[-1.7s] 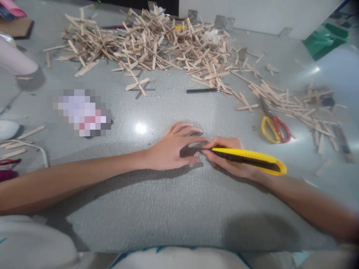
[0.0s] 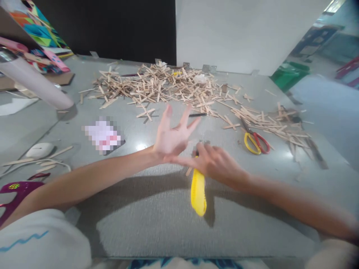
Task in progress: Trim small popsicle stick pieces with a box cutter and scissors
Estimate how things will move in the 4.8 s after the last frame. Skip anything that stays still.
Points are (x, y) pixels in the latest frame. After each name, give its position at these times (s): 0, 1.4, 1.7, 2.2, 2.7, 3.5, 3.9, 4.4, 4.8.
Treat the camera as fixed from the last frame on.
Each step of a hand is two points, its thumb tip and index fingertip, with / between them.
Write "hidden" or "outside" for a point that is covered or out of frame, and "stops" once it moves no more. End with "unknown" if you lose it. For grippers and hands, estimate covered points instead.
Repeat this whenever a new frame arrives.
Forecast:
yellow box cutter: (198, 187) (230, 156) (230, 171) (231, 167) (231, 168) (232, 170) (231, 168) (232, 169) (231, 171)
small popsicle stick piece: (189, 171) (193, 162) (193, 167) stops
left hand: (173, 105)/(199, 101) (197, 179)/(202, 157) (196, 183)/(201, 159) (197, 183)/(202, 159) (196, 182)/(202, 158) (196, 185)/(205, 158) (198, 183)/(205, 158) stops
right hand: (202, 149)/(166, 150) (199, 158)/(204, 162) (197, 163)/(200, 165) (197, 165)/(200, 168) (198, 166)/(200, 168) (197, 166)/(202, 170) stops

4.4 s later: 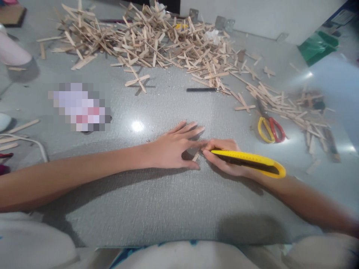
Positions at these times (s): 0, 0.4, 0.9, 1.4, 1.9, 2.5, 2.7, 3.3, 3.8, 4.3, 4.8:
yellow box cutter: (246, 161) (244, 164) (247, 133) (238, 127) (237, 133) (235, 132) (234, 133) (246, 155) (248, 135) (248, 135) (242, 155)
right hand: (202, 153)/(210, 160) (202, 155)/(207, 160) (212, 133)/(215, 143) (236, 120)/(220, 138) (235, 117)/(228, 139) (222, 135)/(217, 143) (211, 141)/(216, 144) (206, 152)/(209, 152) (224, 135)/(216, 150) (229, 132)/(213, 145) (201, 153)/(199, 153)

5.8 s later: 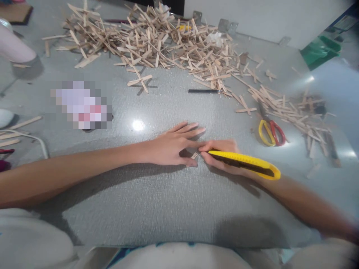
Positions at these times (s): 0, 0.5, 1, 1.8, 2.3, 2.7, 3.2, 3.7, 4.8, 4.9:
right hand: (202, 156)/(202, 158) (202, 156)/(204, 160) (202, 155)/(207, 160) (202, 155)/(202, 157) (202, 155)/(205, 161) (202, 153)/(210, 161) (202, 154)/(203, 158) (201, 155)/(206, 161) stops

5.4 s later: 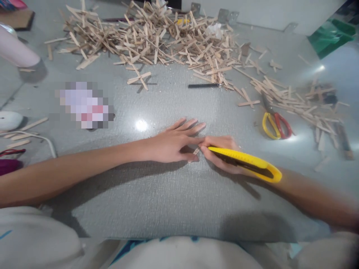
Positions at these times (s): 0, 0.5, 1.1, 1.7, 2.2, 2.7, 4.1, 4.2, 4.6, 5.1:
yellow box cutter: (242, 161) (242, 144) (241, 137) (241, 144) (242, 149) (240, 144) (240, 144) (240, 146) (240, 151) (246, 147)
small popsicle stick piece: (197, 151) (196, 151) (196, 150) (196, 150) (196, 150) (196, 150) (197, 150) (197, 150) (196, 148) (200, 140)
left hand: (198, 161)/(209, 143) (199, 161)/(207, 143) (199, 161)/(208, 142) (199, 161)/(210, 137) (198, 160)/(210, 138) (198, 161)/(210, 137) (197, 161)/(209, 138) (198, 161)/(209, 138) (195, 160)/(206, 141) (194, 153)/(197, 148)
right hand: (202, 149)/(210, 157) (200, 144)/(209, 154) (200, 142)/(207, 151) (201, 143)/(206, 151) (200, 144)/(207, 152) (200, 144)/(209, 153) (201, 147)/(207, 152) (201, 147)/(207, 152) (201, 148)/(209, 154) (207, 138)/(205, 137)

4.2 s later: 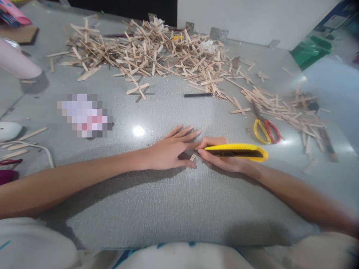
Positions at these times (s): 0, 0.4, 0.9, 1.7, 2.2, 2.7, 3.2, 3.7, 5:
yellow box cutter: (233, 152) (234, 157) (239, 152) (216, 150) (243, 149) (240, 154) (219, 150) (214, 150) (212, 152)
small popsicle stick piece: (194, 156) (193, 154) (197, 147) (189, 113) (196, 126) (200, 134) (191, 135) (190, 136) (193, 140)
left hand: (195, 167)/(205, 144) (192, 166)/(203, 147) (190, 159)/(193, 154) (191, 124)/(191, 131) (200, 149)/(205, 130) (197, 156)/(205, 134) (192, 150)/(195, 142) (192, 151)/(195, 142) (189, 155)/(194, 139)
right hand: (197, 153)/(203, 158) (197, 155)/(205, 160) (202, 145)/(201, 143) (206, 150)/(208, 127) (235, 158)/(222, 138) (238, 160)/(222, 144) (238, 158)/(204, 143) (216, 155)/(214, 153) (225, 156)/(211, 151)

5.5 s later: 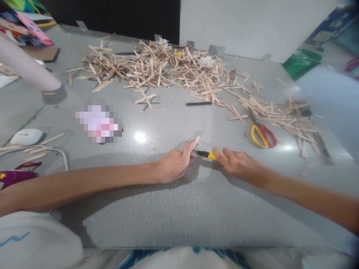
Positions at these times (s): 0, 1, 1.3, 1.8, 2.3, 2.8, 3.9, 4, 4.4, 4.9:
yellow box cutter: (213, 156) (224, 157) (227, 160) (226, 160) (222, 166) (224, 158) (225, 158) (225, 159) (222, 161) (219, 161)
small popsicle stick piece: (195, 145) (201, 148) (201, 149) (201, 148) (202, 152) (201, 150) (199, 146) stops
left hand: (192, 159)/(197, 145) (195, 161)/(202, 153) (195, 159)/(203, 151) (196, 160)/(204, 150) (194, 162)/(202, 152) (196, 165)/(203, 155) (196, 160)/(201, 150) stops
right hand: (225, 159)/(212, 154) (219, 164)/(221, 169) (222, 165)/(225, 172) (224, 166)/(216, 163) (225, 170)/(222, 168) (219, 164)/(226, 169) (222, 165)/(224, 168) (222, 166)/(222, 168) (222, 166)/(218, 164) (222, 166)/(218, 163)

